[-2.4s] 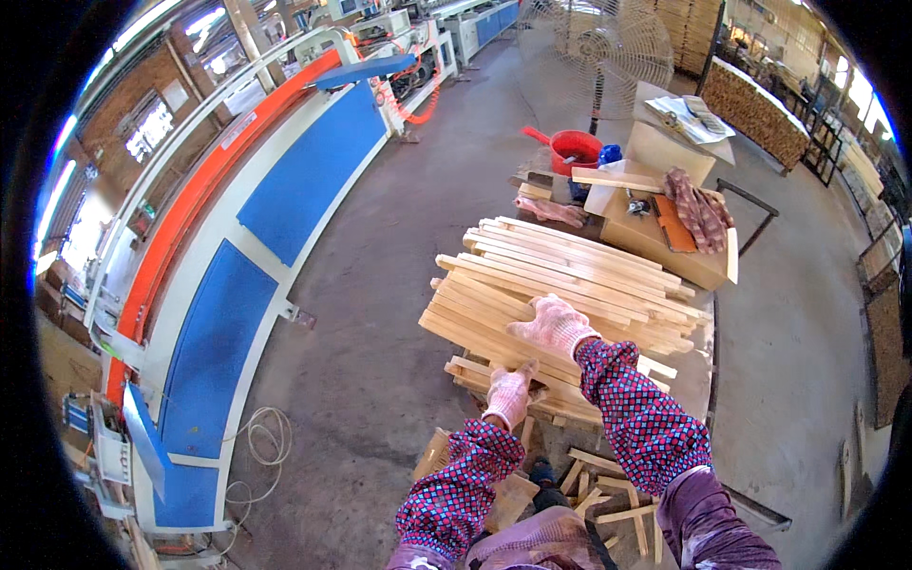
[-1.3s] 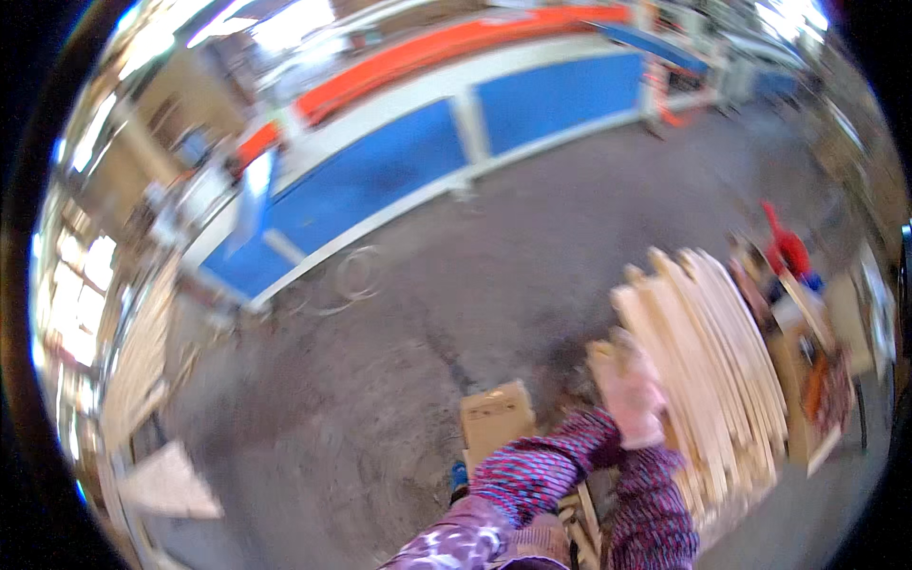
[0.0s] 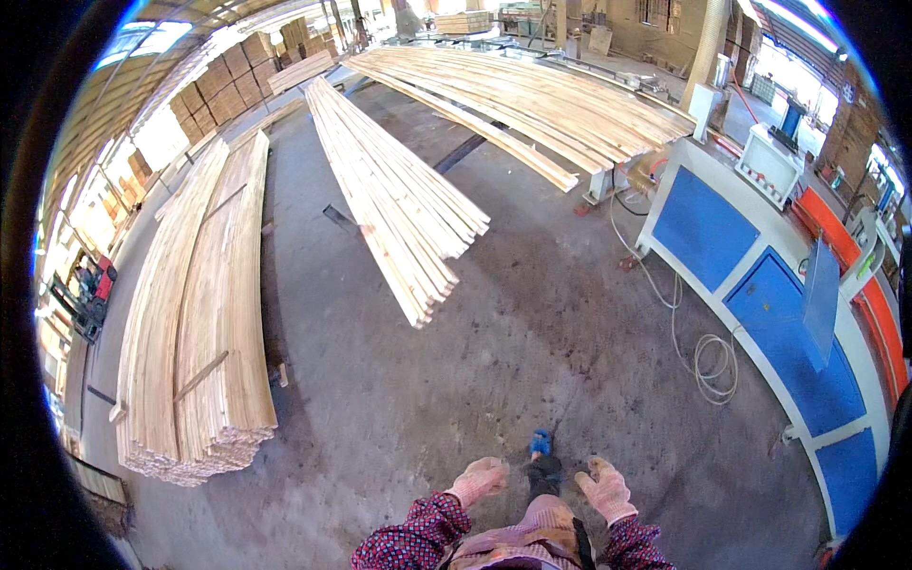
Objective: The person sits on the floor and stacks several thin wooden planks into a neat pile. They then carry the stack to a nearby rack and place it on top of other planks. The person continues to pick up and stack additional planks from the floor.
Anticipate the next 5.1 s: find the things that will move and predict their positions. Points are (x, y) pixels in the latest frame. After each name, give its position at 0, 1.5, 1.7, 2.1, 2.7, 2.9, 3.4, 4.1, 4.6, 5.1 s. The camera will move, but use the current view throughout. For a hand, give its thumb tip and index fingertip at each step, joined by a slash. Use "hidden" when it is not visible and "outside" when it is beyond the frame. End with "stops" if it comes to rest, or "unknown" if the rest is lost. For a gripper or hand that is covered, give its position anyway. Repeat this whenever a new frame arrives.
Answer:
bundle of long wooden planks: (477, 121) (484, 61) (471, 71) (453, 60) (467, 60) (472, 58) (478, 50) (487, 51) (471, 48) (466, 48)
left hand: (505, 470)/(505, 471) (498, 150)/(500, 139) (498, 154)/(500, 145) (489, 150)/(496, 142) (503, 144)/(507, 138) (514, 140)/(519, 133) (520, 135)/(528, 130) (520, 130)/(533, 127) (527, 121)/(522, 126) (530, 119)/(525, 124)
right hand: (579, 474)/(593, 459) (575, 190)/(585, 198) (574, 159)/(579, 162) (559, 165)/(565, 160) (550, 161)/(562, 167) (547, 164)/(562, 163) (557, 151)/(562, 150) (557, 141)/(564, 138) (557, 136)/(565, 132) (559, 136)/(565, 142)

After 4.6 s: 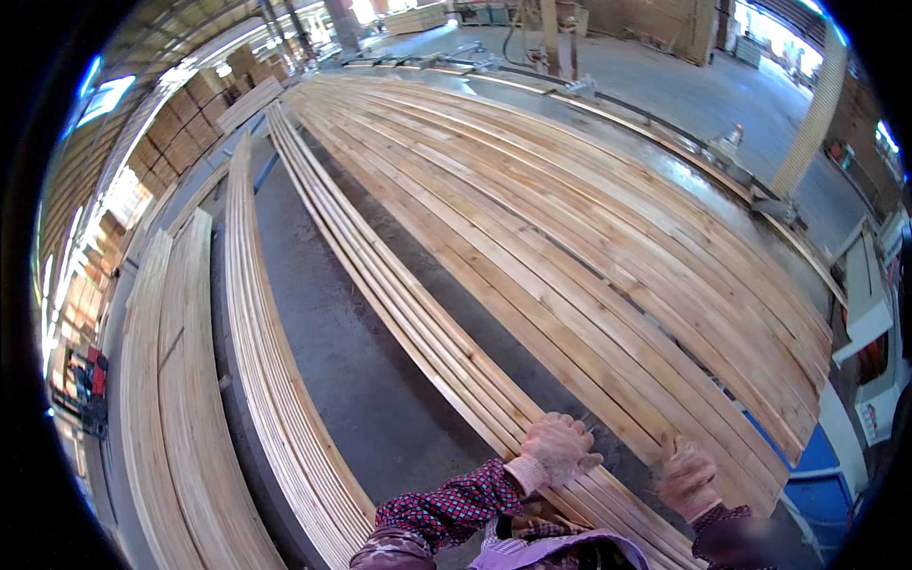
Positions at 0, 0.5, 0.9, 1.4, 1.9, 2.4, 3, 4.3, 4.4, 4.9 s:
bundle of long wooden planks: (399, 306) (401, 295) (408, 297) (405, 292) (403, 272) (415, 278) (414, 271) (569, 460) (565, 476) outside
left hand: (598, 460)/(580, 446) (604, 455)/(587, 433) (607, 439)/(601, 393) (612, 431)/(598, 384) (612, 435)/(593, 406) (618, 430)/(601, 396) (576, 415)/(529, 377) (665, 543)/(620, 535) (658, 554)/(614, 542) outside
right hand: (652, 479)/(668, 448) (656, 476)/(662, 464) (643, 484)/(646, 468) (667, 445)/(669, 427) (674, 412)/(690, 390) (655, 440)/(659, 415) (639, 456)/(650, 429) (672, 492)/(662, 471) (667, 505)/(654, 485) outside/(555, 555)

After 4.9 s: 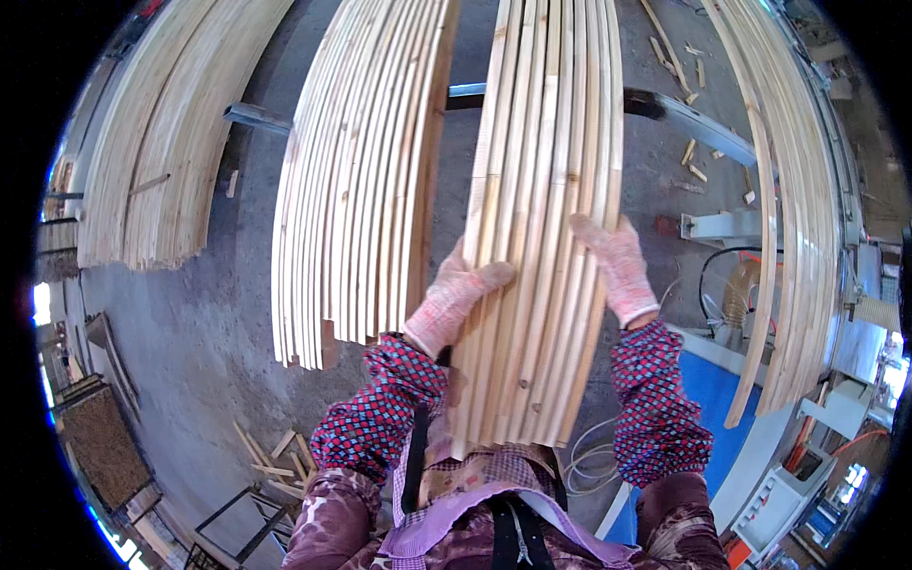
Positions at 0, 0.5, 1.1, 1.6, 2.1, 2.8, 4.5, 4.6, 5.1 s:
bundle of long wooden planks: (549, 157) (569, 32) (545, 6) (535, 15) (504, 39) (510, 150) hidden hidden hidden
bundle of long wooden planks: hidden hidden hidden hidden hidden hidden (765, 160) (763, 151) (763, 93)
left hand: (516, 267)/(502, 236) (530, 296)/(513, 264) (499, 311)/(495, 280) (512, 192)/(505, 181) (485, 247)/(477, 233) (403, 388)/(436, 371) (356, 309)/(327, 301) (491, 226)/(459, 193) (729, 228)/(741, 217)
right hand: (574, 218)/(594, 216) (585, 249)/(604, 244) (556, 264)/(589, 256) (564, 143)/(593, 151) (534, 204)/(565, 200) (542, 245)/(550, 240) (703, 326)/(745, 313) (724, 346)/(753, 334) (733, 350)/(731, 336)

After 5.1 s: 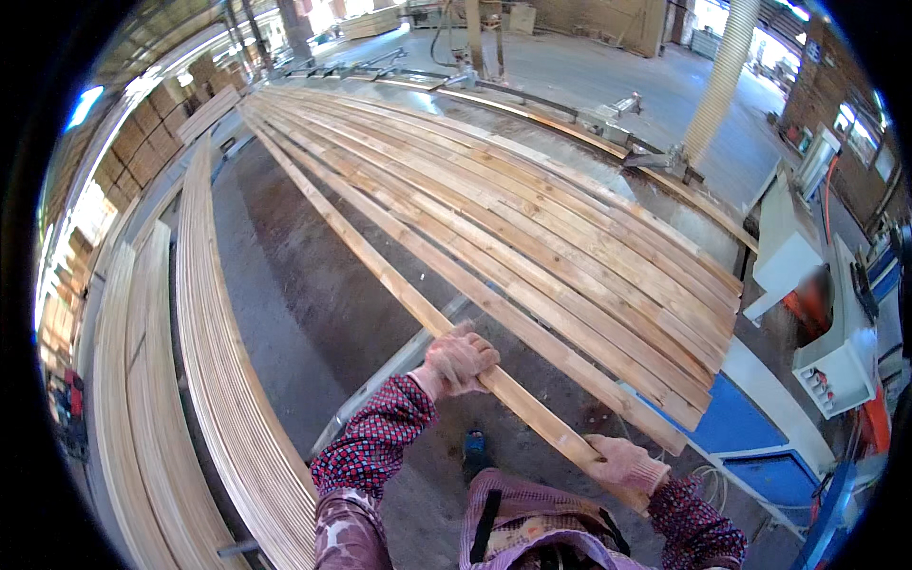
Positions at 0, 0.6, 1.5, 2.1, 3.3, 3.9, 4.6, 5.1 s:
bundle of long wooden planks: (378, 268) (361, 222) (359, 227) (371, 225) (369, 217) (375, 211) (376, 213) (381, 200)
left hand: (487, 389)/(490, 362) (495, 364)/(508, 342) (494, 364)/(509, 329) (492, 359)/(522, 313) (495, 361)/(535, 305) (492, 363)/(539, 307) (488, 362)/(537, 309) (492, 361)/(545, 309)
right hand: (586, 465)/(585, 443) (587, 394)/(601, 376) (563, 376)/(565, 367) (573, 359)/(575, 356) (570, 343)/(579, 344) (600, 302)/(615, 290) (589, 311)/(597, 298) (610, 266)/(624, 258)

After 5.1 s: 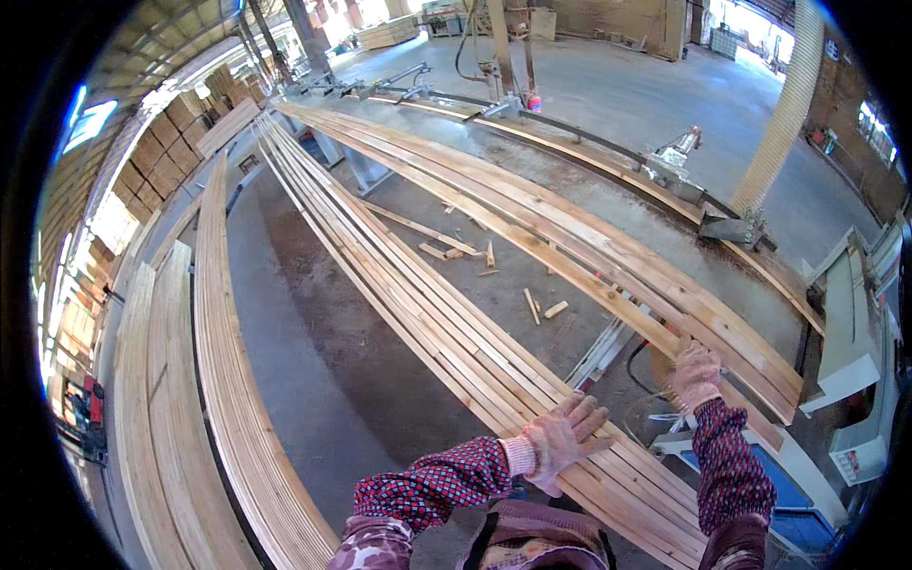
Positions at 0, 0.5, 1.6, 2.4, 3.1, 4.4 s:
bundle of long wooden planks: (420, 299) (412, 296) (403, 290) (481, 363) (501, 393) (425, 421)
long thin wooden plank: hidden hidden hidden (451, 398) (403, 492) (330, 569)
left hand: (556, 488)/(615, 434) (551, 494)/(620, 442) (589, 489)/(608, 451) (575, 496)/(558, 481) (493, 552)/(499, 547) outside
right hand: (676, 364)/(691, 353) (617, 454)/(623, 440) (616, 428)/(622, 409) (624, 445)/(622, 414) (670, 512)/(687, 473) outside

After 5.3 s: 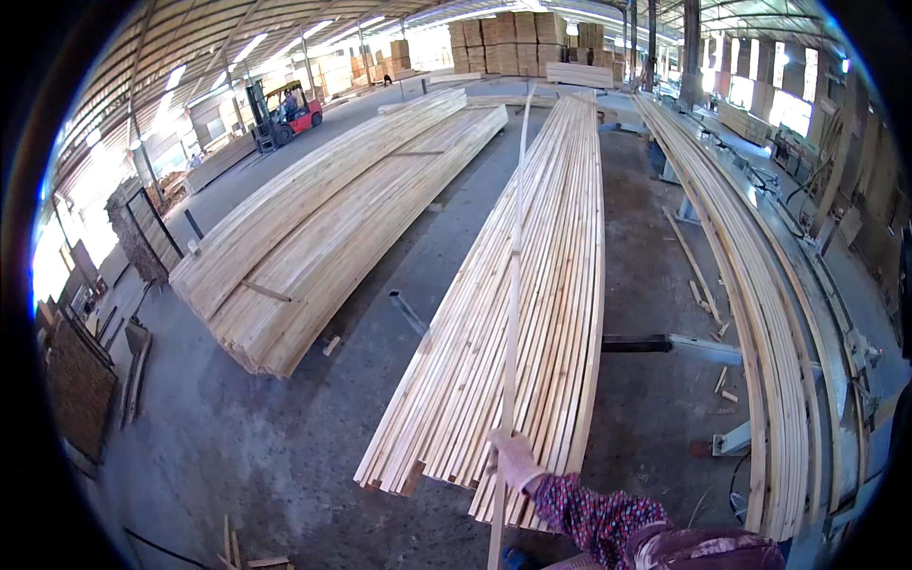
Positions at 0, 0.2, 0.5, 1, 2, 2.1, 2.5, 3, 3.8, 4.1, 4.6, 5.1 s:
bundle of long wooden planks: (762, 292) (762, 292) (762, 292) (762, 292) (762, 292) (762, 292) (762, 292) (771, 339) (756, 312) (777, 291) (771, 299) (769, 398)
long thin wooden plank: (513, 299) (492, 289) (417, 336) (395, 332) (425, 370) hidden hidden hidden hidden hidden hidden hidden
long thin wooden plank: hidden hidden hidden (818, 370) (818, 370) (818, 370) (818, 356) (802, 347) (809, 310) (810, 294) hidden hidden
left hand: (455, 555)/(445, 542) outside outside (277, 502)/(258, 486) (387, 435)/(363, 411) (458, 465)/(446, 439) (686, 505)/(681, 486) (752, 460)/(741, 470) (722, 491)/(717, 497) (736, 476)/(728, 481) (743, 459)/(732, 461) (773, 465)/(755, 456)
right hand: (489, 433)/(493, 439) (468, 408)/(462, 389) (419, 358)/(416, 374) (624, 496)/(615, 495) (670, 517)/(667, 509) (731, 481)/(730, 474) (812, 444)/(820, 445) (797, 463)/(793, 468) (796, 471)/(798, 471) (807, 466)/(806, 471) (784, 481)/(783, 480) (805, 436)/(787, 446)

